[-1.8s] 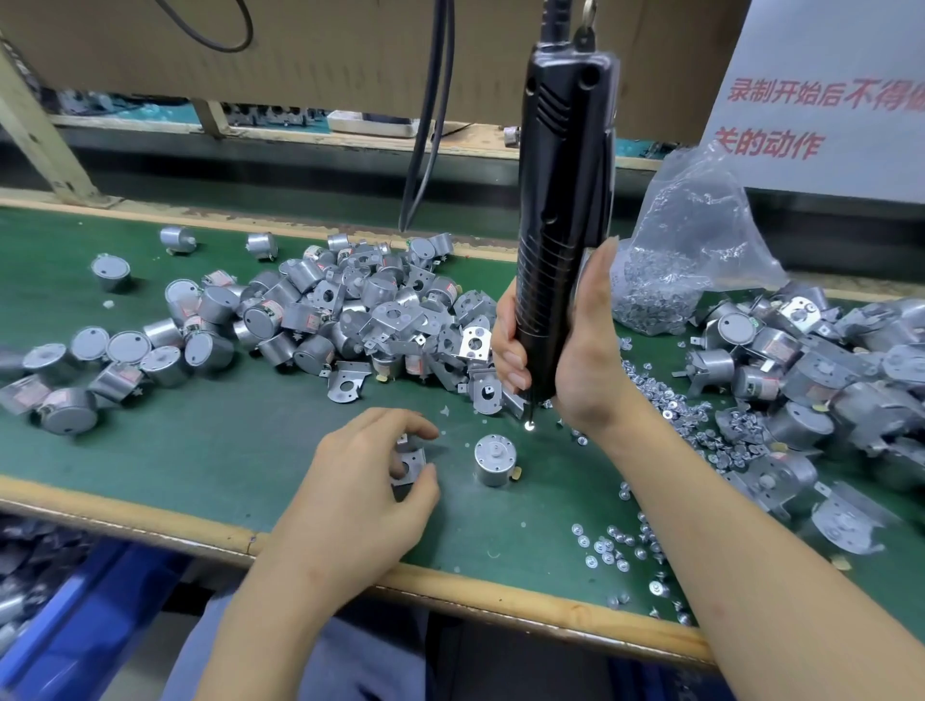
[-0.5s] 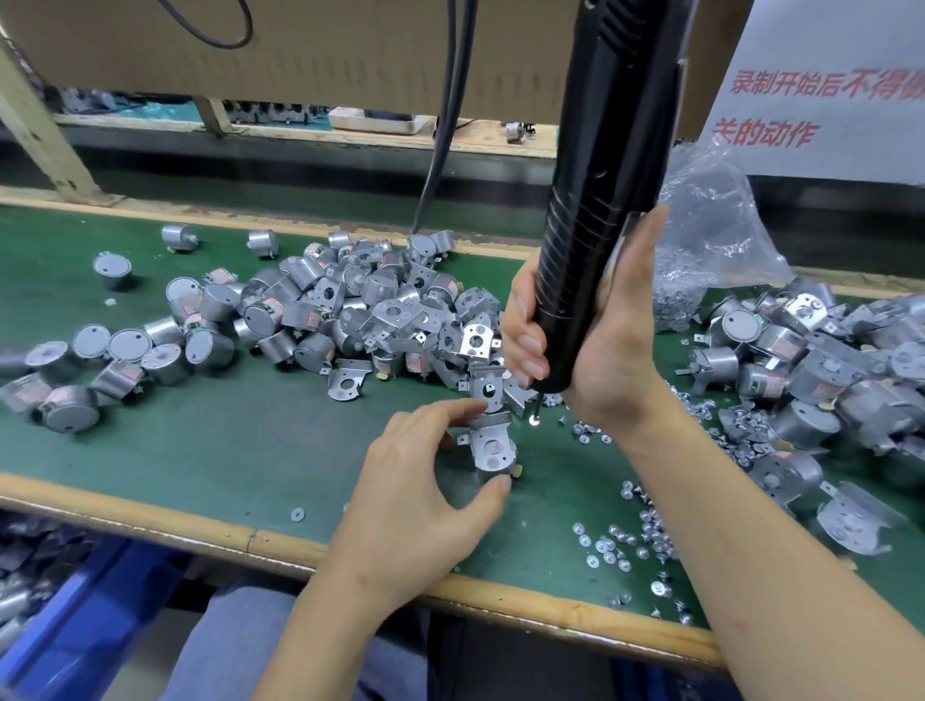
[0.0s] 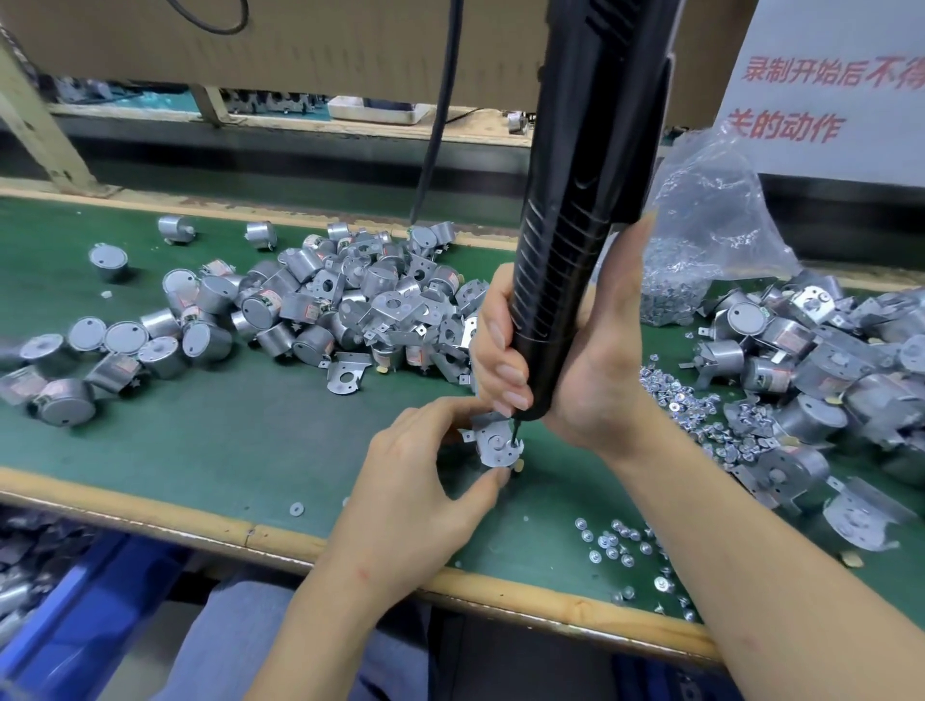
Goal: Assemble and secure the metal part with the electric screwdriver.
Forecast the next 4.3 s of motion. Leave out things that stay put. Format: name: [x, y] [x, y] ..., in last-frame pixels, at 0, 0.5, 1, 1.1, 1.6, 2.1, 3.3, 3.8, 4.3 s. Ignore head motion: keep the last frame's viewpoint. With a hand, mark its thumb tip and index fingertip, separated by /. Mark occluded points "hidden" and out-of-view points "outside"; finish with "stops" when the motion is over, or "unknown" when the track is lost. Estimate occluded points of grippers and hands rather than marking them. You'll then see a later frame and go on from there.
black electric screwdriver: [585, 195] [565, 202] [559, 198] [563, 198] [539, 207] [527, 214] [591, 213] [587, 219] [580, 219]
left hand: [506, 470]/[503, 417] [505, 470]/[494, 440] [507, 471]/[496, 442] [508, 470]/[496, 441] [506, 471]/[493, 447] [506, 468]/[488, 438] [506, 458]/[498, 416] stops
right hand: [629, 223]/[500, 346] [601, 230]/[480, 359] [596, 239]/[478, 364] [599, 241]/[481, 362] [578, 246]/[466, 372] [563, 249]/[463, 379] [639, 211]/[545, 325] [628, 217]/[538, 331] [619, 221]/[529, 332]

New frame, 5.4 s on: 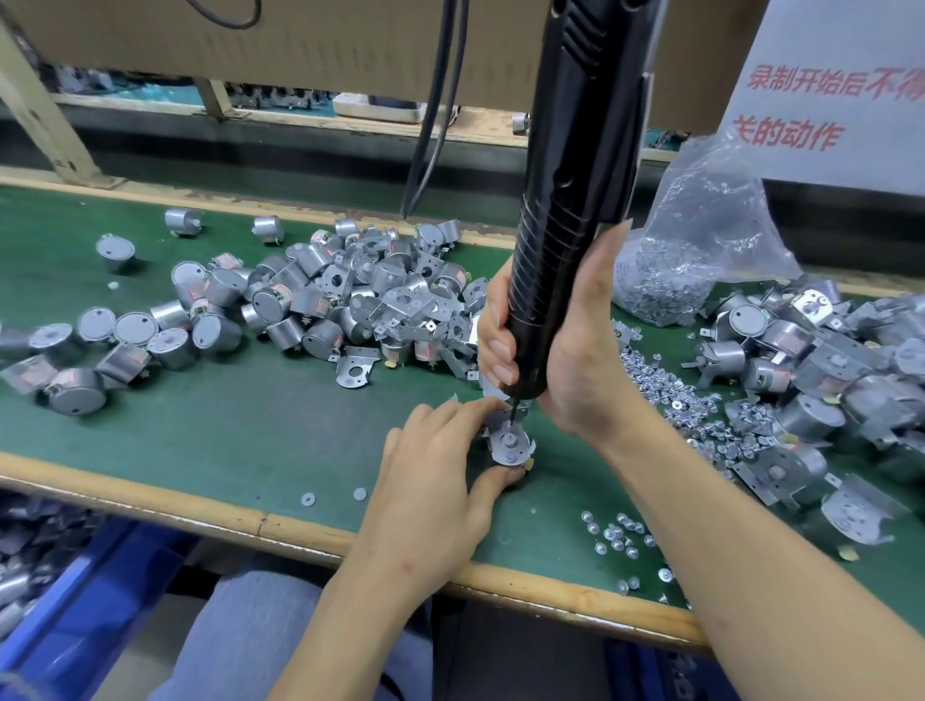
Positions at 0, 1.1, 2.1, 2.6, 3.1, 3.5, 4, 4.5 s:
black electric screwdriver: [575, 188] [548, 198] [617, 158] [607, 175] [597, 194] [507, 223] [523, 215] [535, 206]
round silver motor: [510, 451] [511, 450] [515, 423] [716, 406] outside hidden hidden hidden
metal mounting bracket: [509, 439] [510, 441] [494, 414] [693, 393] outside stops
left hand: [518, 460]/[505, 403] [520, 459]/[505, 410] [515, 439]/[499, 382] unknown
right hand: [608, 229]/[494, 326] [579, 224]/[486, 338] [664, 184]/[544, 267] unknown

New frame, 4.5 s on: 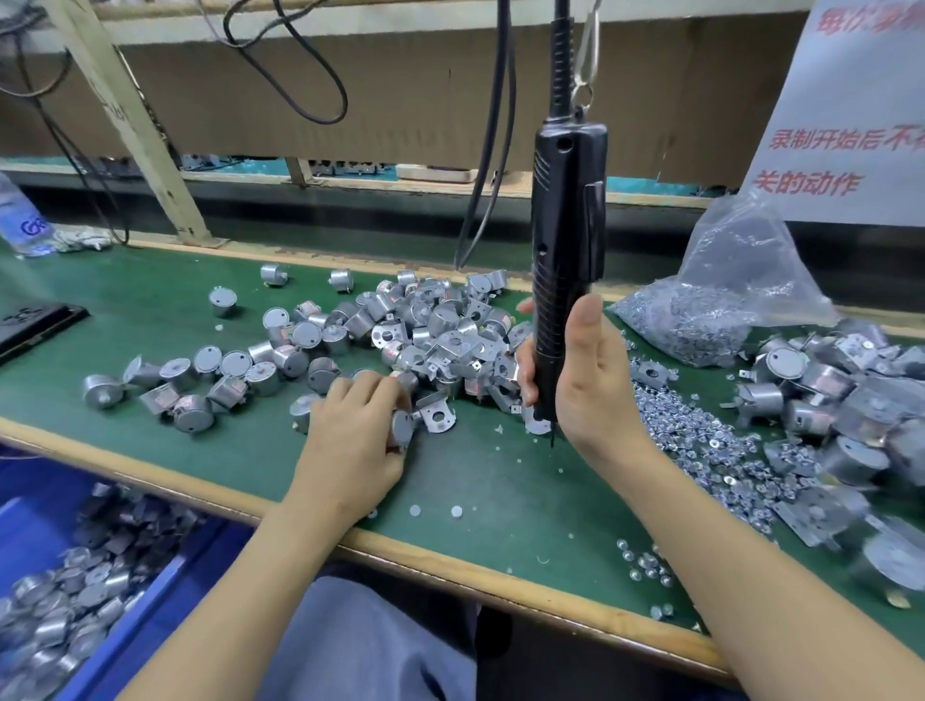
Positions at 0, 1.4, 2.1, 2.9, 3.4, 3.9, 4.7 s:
black electric screwdriver: [567, 267] [646, 260] [650, 261] [607, 281] stops
round silver motor: [399, 428] [552, 474] [562, 478] stops
metal mounting bracket: hidden [537, 413] [537, 413] [537, 413] [537, 413] [537, 413] [508, 423]
left hand: [396, 436]/[392, 411] [591, 501]/[570, 437] [589, 493]/[571, 455] [583, 495]/[548, 472] [584, 495]/[548, 470] [537, 433]/[521, 401] [505, 435]/[508, 427]
right hand: [583, 283]/[525, 331] [680, 267]/[586, 326] [680, 268]/[589, 327] [644, 286]/[553, 357] stops

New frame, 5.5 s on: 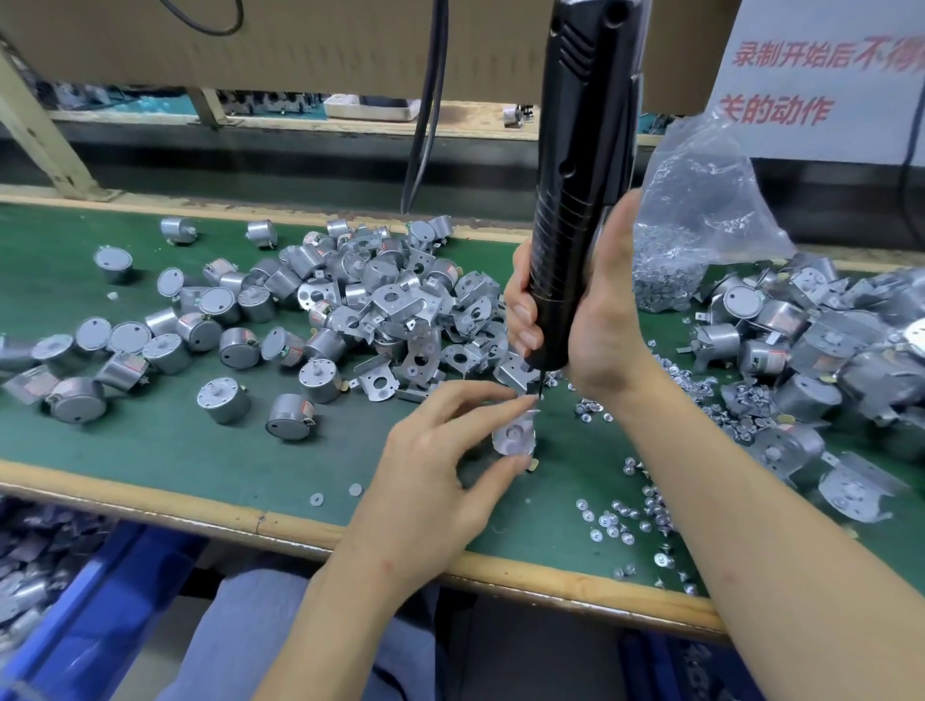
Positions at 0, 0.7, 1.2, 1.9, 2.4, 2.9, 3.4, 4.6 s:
black electric screwdriver: [581, 176] [628, 171] [547, 203] [551, 206] [555, 195] [613, 168] [605, 182] [604, 172]
left hand: [520, 450]/[528, 399] [529, 460]/[519, 395] [528, 458]/[518, 427] [525, 461]/[513, 429] [526, 456]/[504, 421] [515, 436]/[510, 404] [516, 440]/[513, 408] [531, 466]/[511, 409]
right hand: [622, 197]/[516, 291] [660, 188]/[534, 290] [596, 207]/[486, 341] [604, 229]/[501, 370] [609, 209]/[489, 338] [663, 181]/[546, 274] [640, 201]/[535, 274] [658, 166]/[533, 282]

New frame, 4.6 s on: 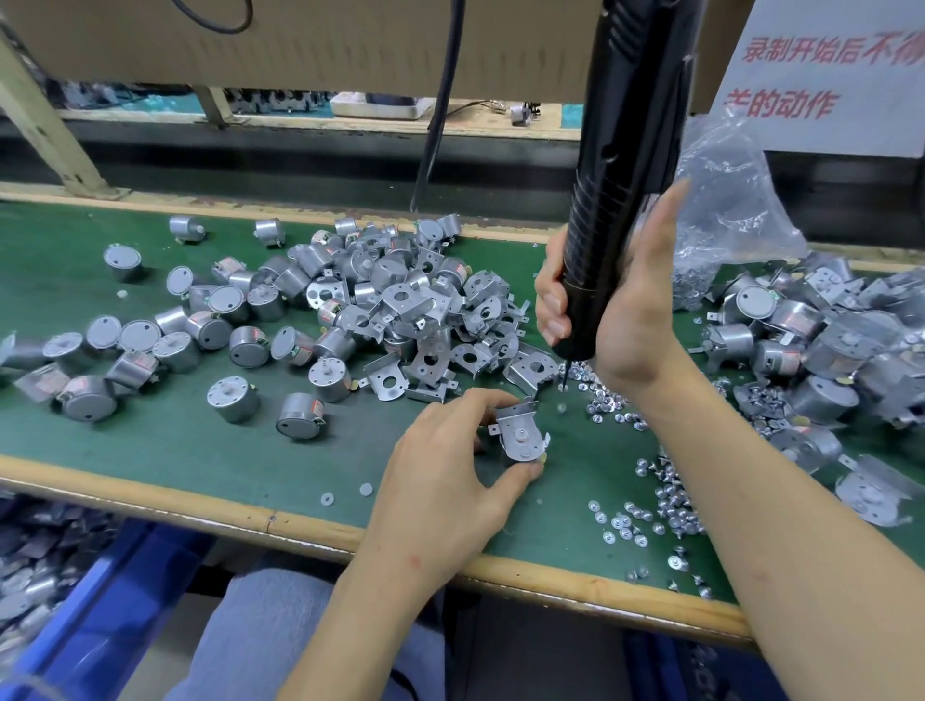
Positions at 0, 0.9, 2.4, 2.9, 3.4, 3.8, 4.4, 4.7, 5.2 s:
black electric screwdriver: [622, 171] [575, 190] hidden hidden [610, 175] [599, 184] [583, 205] [582, 207] [576, 200]
round silver motor: [522, 445] [523, 445] [756, 351] hidden hidden hidden hidden hidden hidden
metal mounting bracket: [519, 432] [520, 435] [747, 338] hidden hidden hidden hidden hidden hidden
round silver motor: [301, 416] [301, 416] [301, 416] [301, 416] [301, 416] [302, 411] [399, 393] [465, 436] [470, 438]
left hand: [543, 467]/[523, 409] [544, 467]/[517, 406] [826, 358]/[796, 333] unknown
right hand: [677, 164]/[547, 281] [623, 201]/[496, 307] unknown

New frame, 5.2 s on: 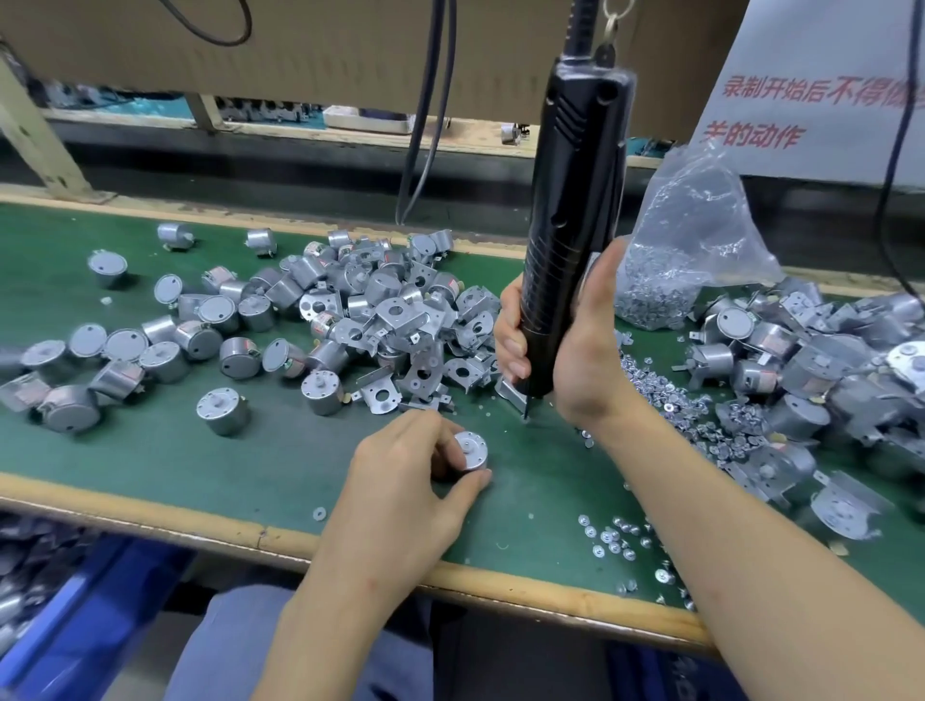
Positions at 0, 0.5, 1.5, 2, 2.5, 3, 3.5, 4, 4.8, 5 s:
black electric screwdriver: [572, 227] [566, 233] [569, 235] [615, 205] [610, 205] [591, 219] [581, 221] [622, 188] [584, 223] [579, 223]
round silver motor: [464, 452] [506, 463] stops
metal mounting bracket: hidden hidden hidden hidden [466, 378] [469, 464] [458, 465] [491, 445] [505, 456] [506, 456]
left hand: [486, 474]/[455, 468] [526, 483]/[492, 478] [535, 479]/[491, 479] [526, 407]/[551, 372] [486, 377]/[480, 375] [513, 484]/[514, 419] [477, 491]/[477, 456] [502, 480]/[498, 418] [521, 479]/[510, 441] [520, 477]/[504, 443]
right hand: [612, 239]/[511, 328] [609, 241]/[513, 332] [608, 244]/[513, 329] [663, 217]/[542, 303] [653, 223]/[535, 305] [636, 235]/[520, 318] [627, 235]/[518, 325] [680, 213]/[539, 316] [627, 241]/[501, 363] [621, 243]/[498, 370]

